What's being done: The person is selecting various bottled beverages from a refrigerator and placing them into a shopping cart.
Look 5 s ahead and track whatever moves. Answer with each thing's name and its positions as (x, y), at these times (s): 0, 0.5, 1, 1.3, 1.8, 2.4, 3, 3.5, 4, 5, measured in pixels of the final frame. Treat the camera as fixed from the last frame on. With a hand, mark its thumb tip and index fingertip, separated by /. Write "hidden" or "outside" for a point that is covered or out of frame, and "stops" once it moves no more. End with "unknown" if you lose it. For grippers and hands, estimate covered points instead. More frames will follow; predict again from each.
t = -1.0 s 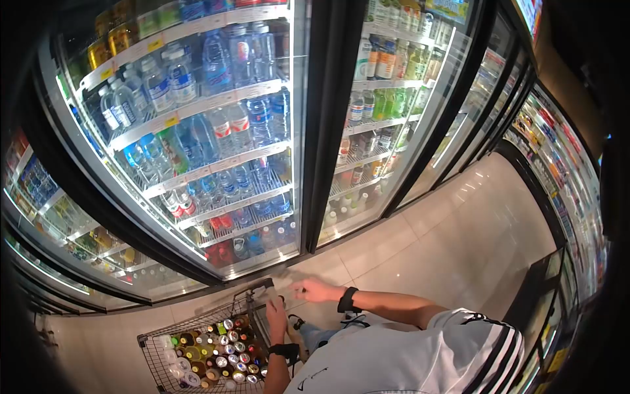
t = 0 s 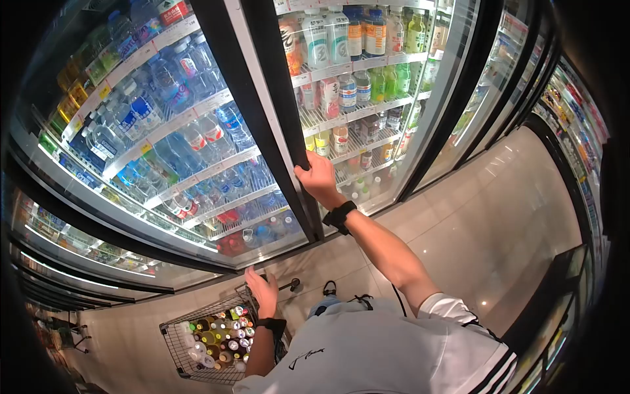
pink peach sparkling water bottle: (330, 98) (330, 98) (334, 89) (333, 92) (318, 156) (278, 247) (273, 250) (295, 242) (296, 253) (297, 256)
black-framed glass refrigerator door: (362, 113) (407, 118) (489, 152) (488, 150) (449, 146) (351, 143) (328, 185) stops
left hand: (271, 275)/(256, 267) (324, 155)/(323, 152) (337, 94)/(319, 88) (344, 97)/(332, 86) (337, 159)/(312, 134) (240, 225)/(276, 219) (245, 235)/(269, 225) (264, 231)/(273, 222) (272, 243)/(267, 225) (273, 253)/(265, 228)
right hand: (298, 164)/(303, 157) (352, 229)/(352, 221) (396, 263)/(399, 257) (396, 266)/(401, 260) (376, 249)/(379, 240) (303, 180)/(313, 177) (298, 204)/(301, 185) (308, 269)/(299, 236) (318, 263)/(287, 259) (322, 284)/(288, 264)

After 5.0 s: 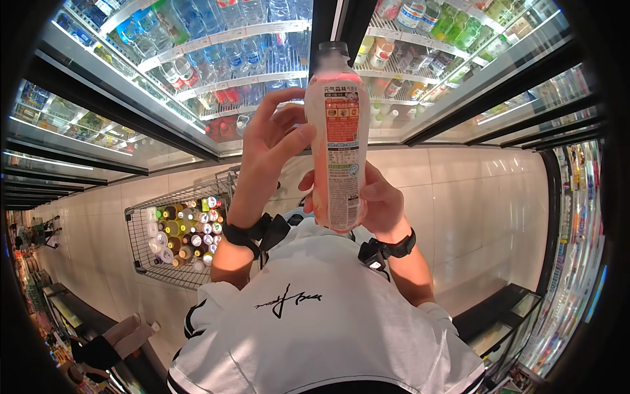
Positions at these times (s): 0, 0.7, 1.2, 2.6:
pink peach sparkling water bottle: (338, 141) (329, 134) (325, 129) (346, 130)
left hand: (311, 124)/(306, 90) (327, 145)/(310, 91) (330, 133)/(303, 83) (321, 111)/(339, 85)
right hand: (367, 190)/(315, 150) (336, 196)/(331, 135) (322, 209)/(354, 119) (324, 219)/(393, 124)

